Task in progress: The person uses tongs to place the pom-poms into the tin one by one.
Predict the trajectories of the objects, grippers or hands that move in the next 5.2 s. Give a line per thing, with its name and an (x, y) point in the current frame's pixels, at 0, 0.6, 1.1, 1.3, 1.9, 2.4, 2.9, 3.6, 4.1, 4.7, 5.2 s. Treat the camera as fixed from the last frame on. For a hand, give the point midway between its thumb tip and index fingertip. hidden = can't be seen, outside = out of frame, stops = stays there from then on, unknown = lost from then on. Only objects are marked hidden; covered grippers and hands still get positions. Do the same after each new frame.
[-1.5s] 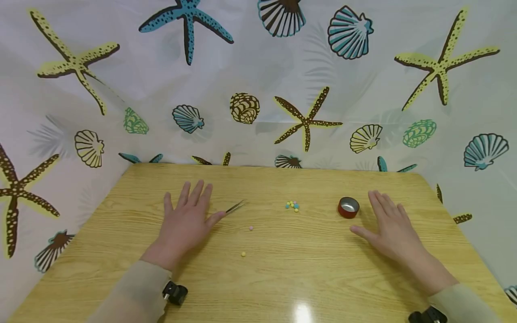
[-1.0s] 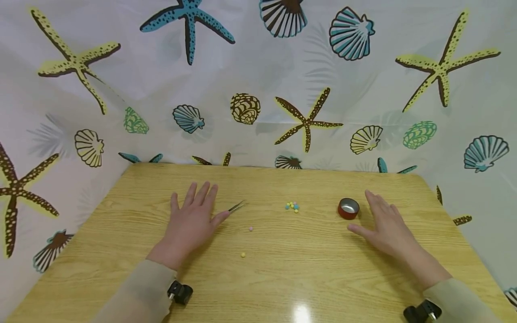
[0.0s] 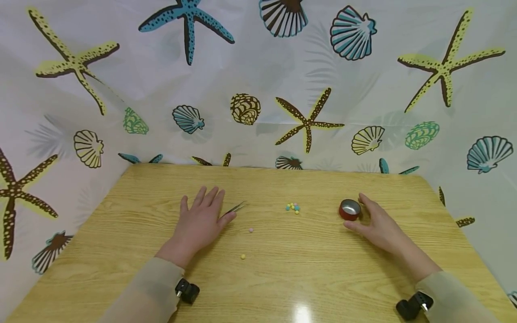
metal tweezers: (233, 209) (233, 209) (233, 209) (233, 209) (233, 209) (234, 209) (234, 209) (235, 209) (236, 205) (232, 219) (234, 225)
small red tin: (350, 210) (350, 210) (350, 209) (350, 210) (343, 211) (332, 218) (321, 226) stops
left hand: (219, 198) (221, 199) (220, 201) (221, 202) (222, 206) (222, 208) (222, 207) (223, 208) (221, 205) (220, 217) (222, 223)
right hand: (329, 202) (328, 203) (326, 202) (325, 203) (319, 205) (309, 211) (298, 218) stops

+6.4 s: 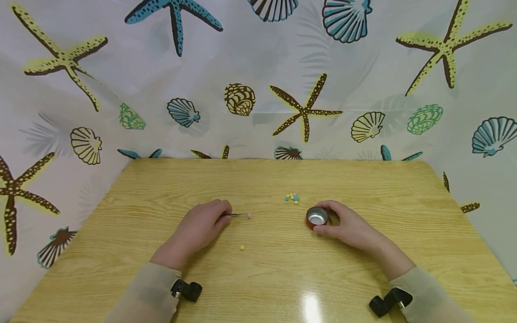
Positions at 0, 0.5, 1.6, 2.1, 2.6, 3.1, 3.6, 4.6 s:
metal tweezers: (234, 215) (243, 206) (294, 211) (300, 213) (301, 214) (288, 211) (260, 211) (228, 232)
pink pom-pom: (250, 215) (258, 205) (308, 211) hidden hidden hidden hidden hidden
left hand: (221, 213) (228, 206) (271, 208) (277, 209) (278, 209) (267, 207) (243, 210) (216, 227)

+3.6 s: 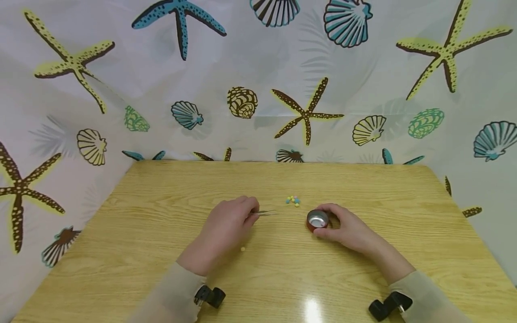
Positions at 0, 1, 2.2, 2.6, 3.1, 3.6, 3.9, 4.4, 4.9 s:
metal tweezers: (262, 213) (230, 233) (226, 242) (222, 242) (220, 240) (219, 244) (220, 244) (219, 239) (216, 238)
yellow pom-pom: (243, 249) (243, 249) (236, 248) (232, 247) (232, 247) (232, 247) (233, 245) stops
left hand: (244, 211) (218, 228) (212, 235) (209, 237) (208, 235) (207, 238) (207, 238) (207, 234) (206, 233)

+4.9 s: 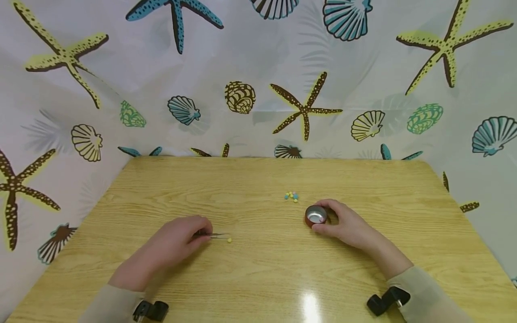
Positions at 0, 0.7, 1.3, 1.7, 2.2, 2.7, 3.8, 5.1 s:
metal tweezers: (214, 235) (214, 238) (230, 216) (253, 201) (278, 197) (293, 204) (282, 196) (274, 198)
yellow pom-pom: (229, 240) (229, 239) (245, 215) (268, 201) (292, 195) (307, 203) hidden hidden
left hand: (204, 230) (202, 233) (217, 213) (238, 201) (260, 195) (274, 200) (265, 194) (256, 197)

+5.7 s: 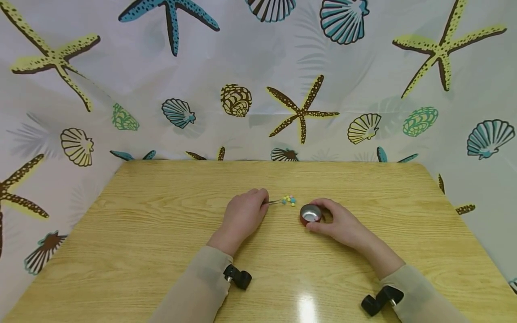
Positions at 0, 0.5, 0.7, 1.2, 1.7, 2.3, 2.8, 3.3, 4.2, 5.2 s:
metal tweezers: (271, 202) (273, 198) (278, 199) (293, 205) (297, 210) (296, 210) (291, 212) (284, 209) (270, 197) (272, 199)
blue pom-pom: (284, 202) (287, 196) (292, 197) (307, 206) (311, 211) (311, 211) hidden hidden (312, 219) (312, 219)
left hand: (253, 200) (255, 197) (259, 198) (272, 203) (275, 206) (275, 206) (270, 208) (264, 206) (253, 197) (253, 197)

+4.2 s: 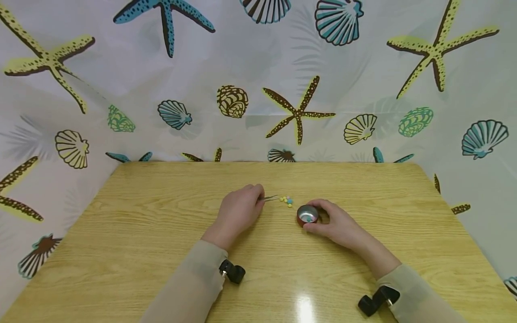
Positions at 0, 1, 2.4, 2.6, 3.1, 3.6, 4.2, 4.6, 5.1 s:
metal tweezers: (267, 198) (269, 200) (286, 201) (292, 205) (292, 209) (286, 203) (279, 201) stops
yellow pom-pom: (281, 199) (282, 199) (300, 200) (305, 205) (306, 210) hidden hidden hidden hidden
left hand: (250, 198) (250, 198) (266, 201) (269, 203) (270, 206) (267, 202) (260, 200) stops

